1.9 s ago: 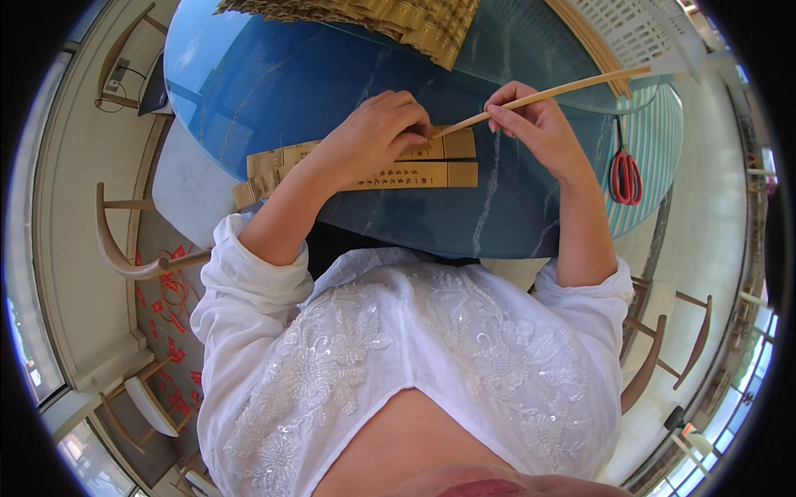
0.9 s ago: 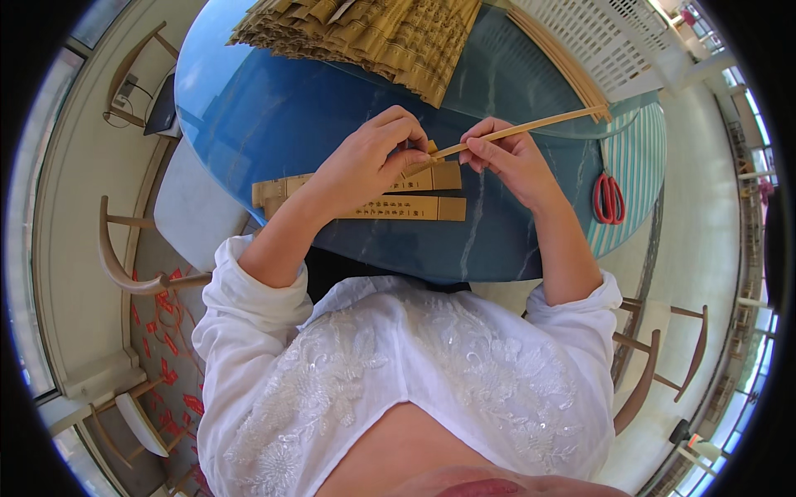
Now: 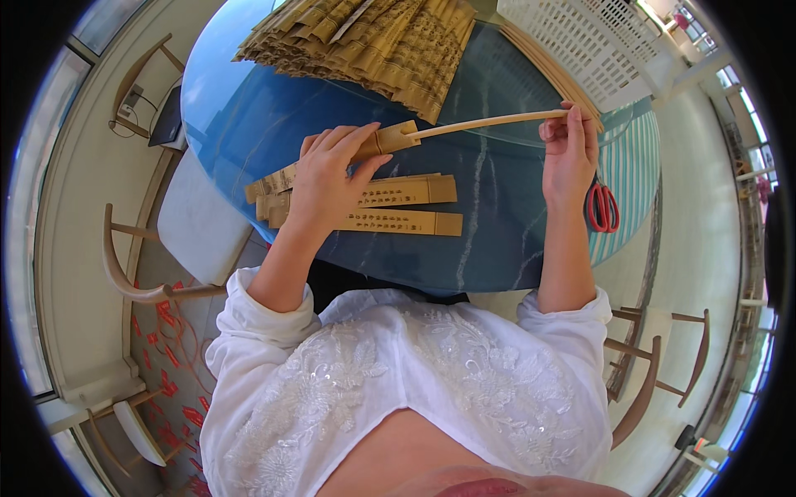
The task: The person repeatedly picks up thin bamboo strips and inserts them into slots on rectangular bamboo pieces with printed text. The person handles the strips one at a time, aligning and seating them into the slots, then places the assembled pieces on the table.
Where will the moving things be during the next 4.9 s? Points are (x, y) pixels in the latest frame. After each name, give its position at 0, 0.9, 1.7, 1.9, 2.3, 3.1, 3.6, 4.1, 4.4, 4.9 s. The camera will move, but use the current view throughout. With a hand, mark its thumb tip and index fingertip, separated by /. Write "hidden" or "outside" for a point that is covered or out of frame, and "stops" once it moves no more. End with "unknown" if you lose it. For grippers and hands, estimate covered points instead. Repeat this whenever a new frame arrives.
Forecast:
printed tan sleeve: (336, 159) (353, 151) (351, 160) (348, 161) (343, 160) (343, 161) (337, 160) (344, 162) (342, 159) (348, 163)
thin bamboo strip: (491, 121) (446, 159) hidden hidden hidden hidden hidden hidden hidden hidden
thin bamboo strip: hidden hidden (549, 79) (549, 74) (579, 69) (532, 134) (510, 124) (466, 146) (462, 139) (445, 164)
left hand: (383, 160)/(377, 126) (411, 175)/(418, 138) (399, 176)/(403, 139) (400, 174)/(404, 137) (399, 168)/(401, 132) (399, 167)/(403, 131) (394, 162)/(395, 125) (401, 168)/(405, 131) (399, 164)/(400, 128) (409, 178)/(419, 144)
right hand: (573, 110)/(558, 101) (448, 167)/(436, 158) (577, 127)/(582, 127) (580, 122)/(583, 124) (651, 130)/(640, 126) (643, 127)/(630, 127) (606, 114)/(596, 118) (477, 145)/(471, 141) (501, 135)/(488, 132) (448, 160)/(432, 157)

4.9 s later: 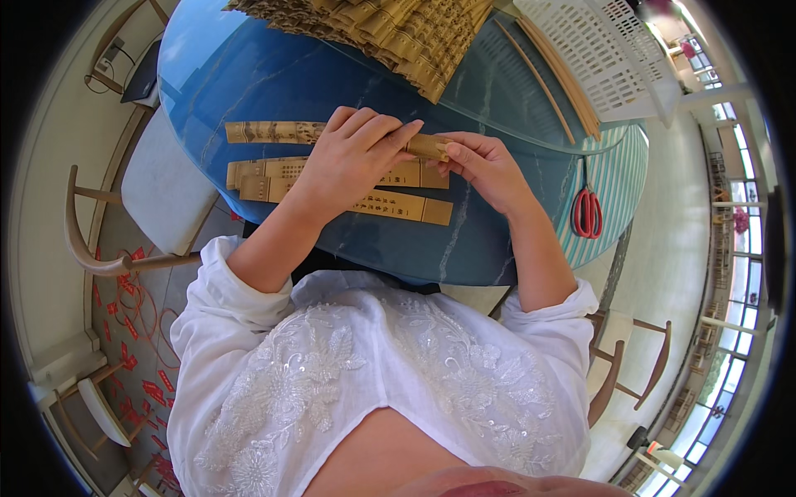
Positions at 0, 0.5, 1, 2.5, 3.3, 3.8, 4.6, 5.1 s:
printed tan sleeve: (336, 134) (361, 134) (354, 136) outside outside hidden hidden hidden
printed tan sleeve: (361, 203) (361, 203) (361, 203) (361, 203) (361, 203) (361, 203) (348, 197) (340, 189)
thin bamboo strip: (539, 78) (539, 78) (539, 78) (539, 78) (530, 71) (560, 74) (531, 117) (501, 138)
left hand: (402, 158)/(420, 123) (374, 145)/(401, 104) (369, 137)/(401, 101) outside outside (389, 128)/(403, 101) (267, 199)/(261, 172) (245, 181)/(238, 177)
right hand: (446, 144)/(428, 138) (475, 128)/(454, 132) (473, 122)/(449, 127) (521, 105)/(528, 93) (552, 117)/(554, 119) (587, 112)/(584, 112) (610, 123)/(598, 125) (594, 113)/(580, 115)

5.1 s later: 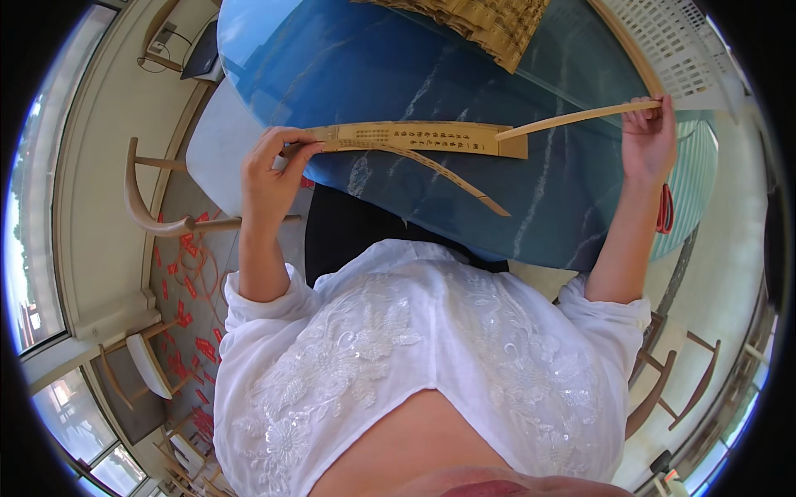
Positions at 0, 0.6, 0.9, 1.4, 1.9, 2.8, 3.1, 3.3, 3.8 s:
printed tan sleeve: (417, 155) (399, 134) (406, 134) (410, 152) (417, 154) (414, 149) (412, 130) (406, 130) (383, 130)
thin bamboo strip: (578, 116) (565, 122) (564, 121) (565, 121) (568, 125) (561, 124) (565, 121) (572, 118) (564, 117)
left hand: (317, 145)/(309, 140) (290, 128)/(290, 123) (300, 133)/(299, 123) (302, 141)/(307, 141) (411, 179)/(422, 157) (423, 165)/(440, 139) (399, 146)/(410, 110) (416, 140)/(428, 113) (458, 146)/(463, 134)

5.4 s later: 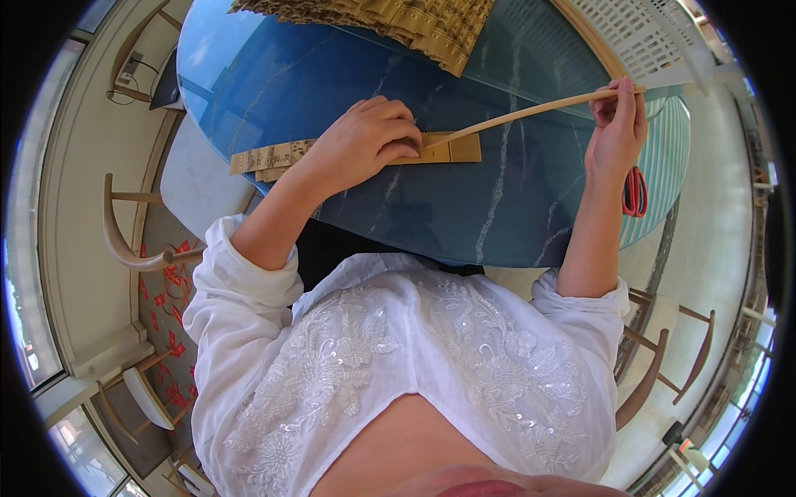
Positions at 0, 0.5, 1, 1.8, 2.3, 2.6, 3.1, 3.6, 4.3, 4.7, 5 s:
printed tan sleeve: (333, 152) (334, 149) (322, 147) (335, 133) (335, 113) (340, 110) (348, 114) (372, 124) (369, 126) stops
thin bamboo strip: hidden (530, 110) (527, 99) (517, 87) (510, 82) (495, 106) (480, 112) (480, 124) hidden hidden hidden
left hand: (411, 153)/(413, 143) (414, 149)/(414, 141) (408, 125)/(405, 118) (412, 117)/(409, 72) (392, 116)/(391, 77) (412, 118)/(413, 82) (412, 129)/(417, 90) (436, 140)/(445, 106) stops

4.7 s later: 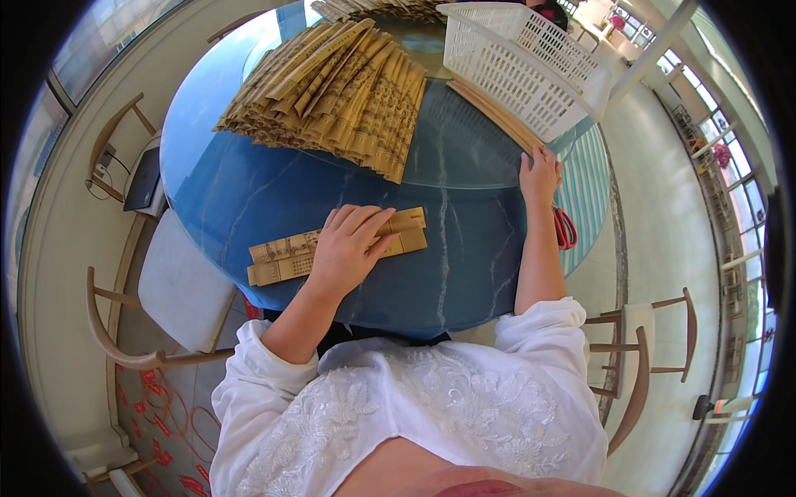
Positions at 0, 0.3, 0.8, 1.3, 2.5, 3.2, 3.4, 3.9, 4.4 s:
printed tan sleeve: (337, 234) (336, 235) (336, 234) (332, 231) (327, 227) (351, 212) (354, 212) (358, 216) (358, 220)
thin bamboo strip: hidden hidden (493, 120) (499, 118) (469, 176) (458, 170) (465, 172) (441, 192) hidden
left hand: (391, 236)/(390, 211) (391, 237)/(391, 210) (391, 234)/(389, 208) (386, 231)/(386, 204) (376, 221)/(374, 194) (368, 220)/(363, 190) (370, 219)/(367, 190) (379, 225)/(378, 195) (379, 228)/(382, 199)
right hand: (524, 157)/(532, 147) (524, 160)/(528, 153) (526, 160)/(529, 158) (529, 152)/(535, 151) (529, 152)/(521, 159) (502, 155)/(487, 159) (512, 159)/(496, 157) (451, 187)/(436, 181) (446, 197)/(424, 198)

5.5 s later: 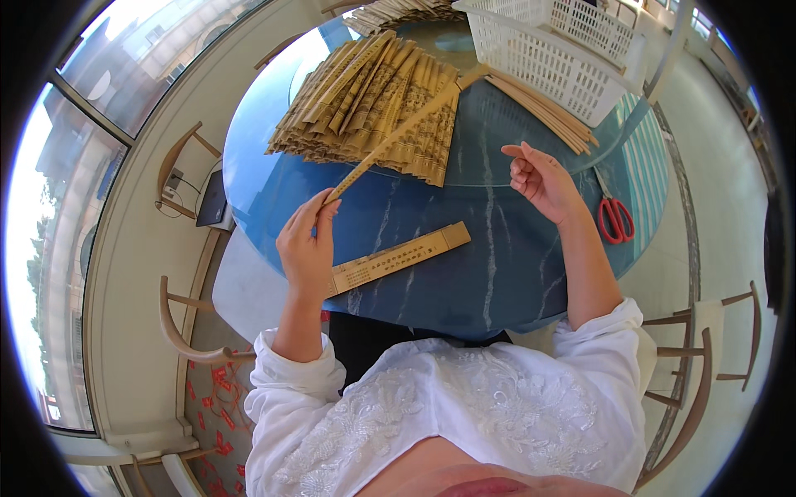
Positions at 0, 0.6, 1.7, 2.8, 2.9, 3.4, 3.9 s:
printed tan sleeve: (400, 130) (344, 68) (344, 68) hidden hidden hidden hidden
thin bamboo strip: hidden hidden (528, 114) (504, 138) (504, 168) (490, 188) (491, 193)
left hand: (332, 207)/(327, 188) (310, 95)/(302, 92) (311, 102)/(303, 102) (374, 282)/(368, 257) (372, 279)/(369, 260) (364, 273)/(366, 263) (364, 277)/(366, 264)
right hand: (523, 144)/(504, 151) (533, 144)/(534, 132) (561, 148)/(566, 148) (596, 123)/(584, 124) (587, 121)/(575, 125) (569, 123)/(556, 131) (569, 124)/(555, 132)

